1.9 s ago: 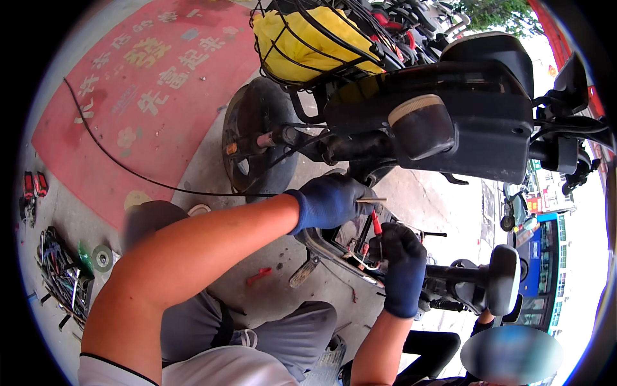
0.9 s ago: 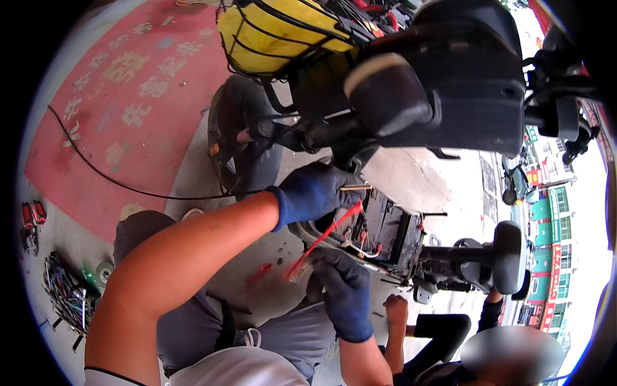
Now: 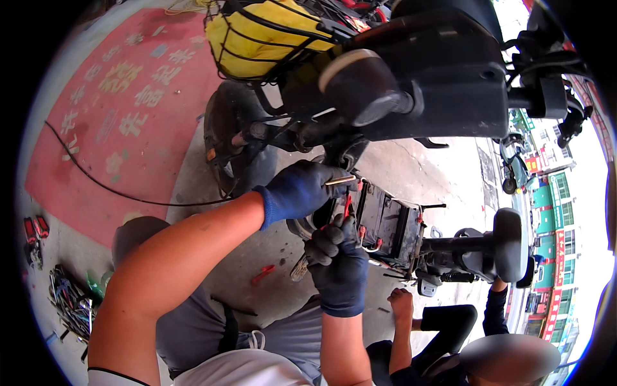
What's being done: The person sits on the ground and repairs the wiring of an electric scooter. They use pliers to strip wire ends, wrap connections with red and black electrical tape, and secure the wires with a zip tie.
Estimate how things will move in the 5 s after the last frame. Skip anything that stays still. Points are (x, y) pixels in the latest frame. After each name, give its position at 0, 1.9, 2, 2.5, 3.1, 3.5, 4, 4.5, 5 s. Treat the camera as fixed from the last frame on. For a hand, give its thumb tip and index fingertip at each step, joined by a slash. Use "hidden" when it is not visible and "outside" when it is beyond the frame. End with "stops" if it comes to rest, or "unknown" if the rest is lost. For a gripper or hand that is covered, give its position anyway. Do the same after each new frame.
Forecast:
red tape strip: (347, 207) hidden hidden (245, 281) stops
long black cable with metal rod end: (159, 204) (137, 209) (126, 208) (143, 210) stops
left hand: (339, 189)/(349, 182) (220, 301)/(221, 293) (212, 298)/(214, 289) (180, 332)/(188, 333) unknown
right hand: (351, 223)/(340, 223) (270, 246)/(254, 258) (247, 259)/(239, 268) (154, 331)/(168, 332) (59, 161)/(67, 167) unknown

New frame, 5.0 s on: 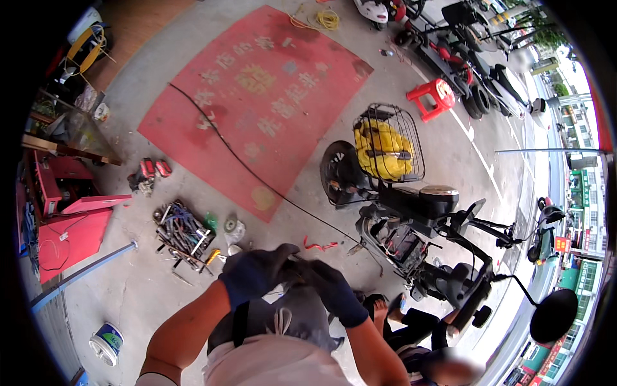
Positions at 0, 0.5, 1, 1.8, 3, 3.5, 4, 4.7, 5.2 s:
roll of black electrical tape: (292, 262) (349, 245) (372, 238) (378, 240) (380, 231) (382, 236) (376, 234) (381, 230) (380, 229)
left hand: (293, 275)/(293, 252) (399, 230)/(401, 237) (366, 228)/(367, 230) (364, 232)/(363, 229) (365, 222)/(371, 217) (365, 224)/(369, 216) (366, 228)/(365, 227) (367, 226)/(372, 220) (367, 225)/(374, 220)
right hand: (304, 277)/(298, 268) (400, 263)/(399, 259) (369, 245)/(368, 241) (359, 240)/(367, 237) (378, 227)/(375, 227) (383, 238)/(381, 234) (369, 236)/(370, 234) (381, 229)/(378, 226) (378, 231)/(379, 225)

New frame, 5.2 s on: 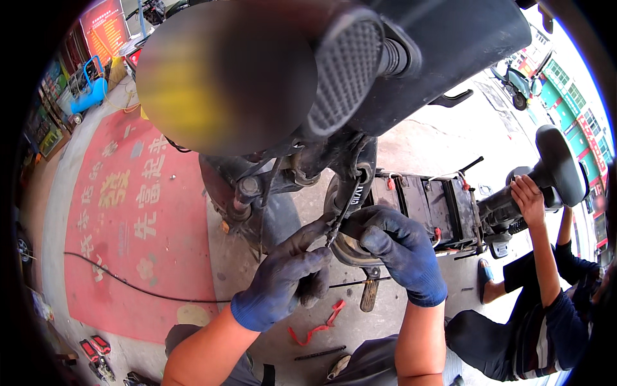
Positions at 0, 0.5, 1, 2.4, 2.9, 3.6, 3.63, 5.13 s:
roll of black electrical tape: (355, 229) (356, 230) (347, 239) (356, 244) (330, 243) hidden hidden (328, 240)
long black cable with metal rod end: (193, 300) (193, 300) (193, 300) (193, 300) (193, 300) (217, 307) (218, 309) (165, 335)
black scooter brake cable: (343, 209) (344, 208) (351, 210) (349, 204) (361, 222) (335, 197) (337, 197) (333, 204)
left hand: (324, 250)/(336, 223) (320, 251)/(332, 222) (325, 255)/(332, 224) (338, 263)/(344, 256) (354, 269)/(365, 262) (346, 294)/(349, 281) (342, 298)/(347, 285) (297, 253)/(314, 259)
right hand: (363, 237)/(356, 221) (371, 230)/(361, 221) (358, 238)/(366, 241) (390, 242)/(370, 234) (374, 236)/(373, 200) (329, 219)/(319, 212) (331, 219)/(320, 214) (321, 224)/(312, 222)

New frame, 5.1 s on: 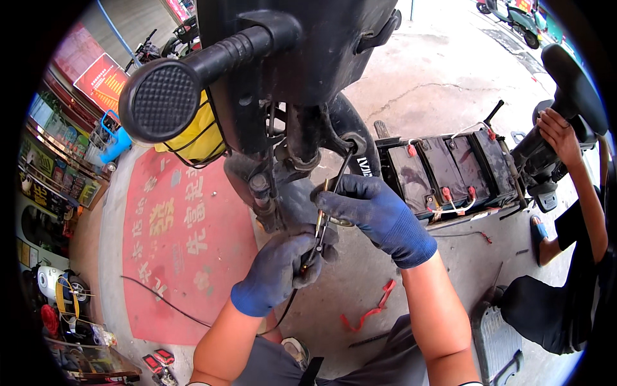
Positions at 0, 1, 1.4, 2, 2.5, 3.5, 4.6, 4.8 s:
roll of black electrical tape: (337, 217) (346, 207) (352, 208) (347, 211) (340, 214) (347, 202) (321, 191) (329, 193)
long black cable with metal rod end: (204, 323) (212, 317) (205, 317) (210, 316) (202, 320) (211, 314) (189, 309) (197, 309)
black scooter brake cable: (337, 181) (347, 178) (347, 174) (347, 171) (343, 171) (337, 172) (346, 173) (342, 177)
left hand: (312, 234)/(334, 239) (332, 223)/(343, 230) (330, 242)/(348, 225) (322, 258)/(343, 232) (319, 243)/(334, 240) (313, 205)/(323, 208) (332, 211)/(347, 221) (330, 215)/(345, 226)
right hand: (325, 203)/(321, 203) (349, 200)/(337, 195) (352, 188)/(335, 192) (336, 193)/(327, 197) (327, 195)/(323, 200) (348, 209)/(343, 191) (378, 191)/(371, 169) (350, 212)/(337, 169)

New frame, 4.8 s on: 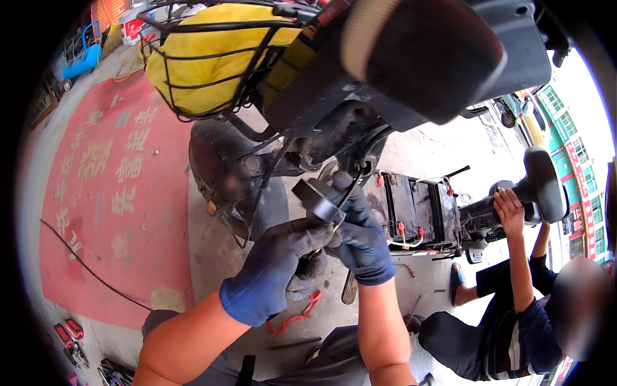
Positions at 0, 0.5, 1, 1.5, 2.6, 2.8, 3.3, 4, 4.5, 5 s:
roll of black electrical tape: (318, 201) (352, 231) (309, 207) (303, 195) (323, 229) (318, 239) (298, 208) (320, 248) (296, 225) (307, 235)
black scooter brake cable: (348, 192) (349, 200) (356, 181) (354, 186) (346, 200) (353, 189) (344, 190) (344, 198) (344, 206) (345, 200)
left hand: (325, 225)/(334, 240) (325, 231)/(329, 236) (319, 234)/(325, 227) (315, 231)/(321, 240) (318, 235)/(325, 235) (319, 240)/(326, 239) (310, 234)/(318, 242) (306, 247)/(309, 239) (304, 257)/(312, 252) (312, 256)/(316, 243)
right hand: (336, 226)/(332, 179) (362, 247)/(352, 232) (310, 225)/(323, 196) (342, 222)/(328, 198) (351, 272)/(352, 247) (352, 234)/(364, 196) (312, 220)/(302, 189) (325, 280)/(332, 254) (303, 226)/(294, 225) (330, 238)/(335, 218)

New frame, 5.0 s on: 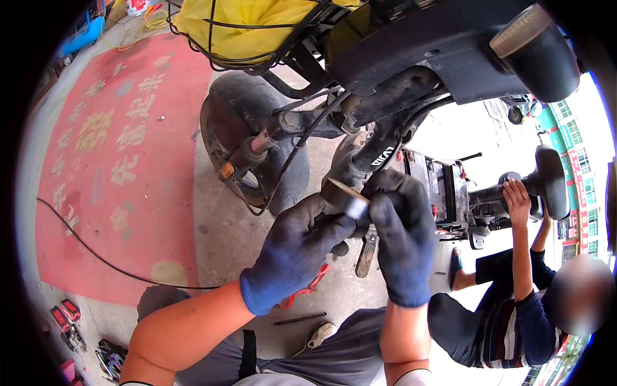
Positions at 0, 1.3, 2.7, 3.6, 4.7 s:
roll of black electrical tape: (346, 200) (332, 195) (336, 196) (332, 207) (333, 195)
long black cable with metal rod end: (159, 284) (145, 285) (166, 291) (159, 288) (160, 288)
black scooter brake cable: (386, 166) (383, 176) (384, 175) (381, 179) (364, 209)
left hand: (350, 222)/(352, 209) (340, 229)/(343, 221) (337, 237)/(340, 230) (335, 240)/(336, 226) (325, 212)/(335, 204)
right hand: (373, 204)/(375, 184) (335, 199)/(335, 198) (350, 211)/(369, 197) (336, 235)/(359, 206) (375, 207)/(366, 187)

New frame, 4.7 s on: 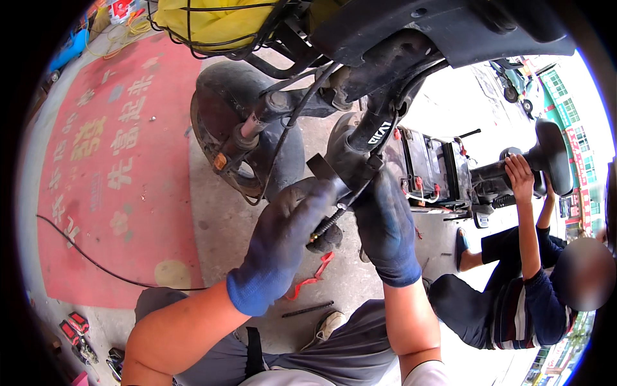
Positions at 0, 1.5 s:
roll of black electrical tape: (328, 175) (287, 179)
black scooter brake cable: (362, 187) (336, 170)
left hand: (320, 192)/(331, 184) (295, 195)/(304, 183)
right hand: (373, 184)/(362, 164) (308, 208)/(319, 172)

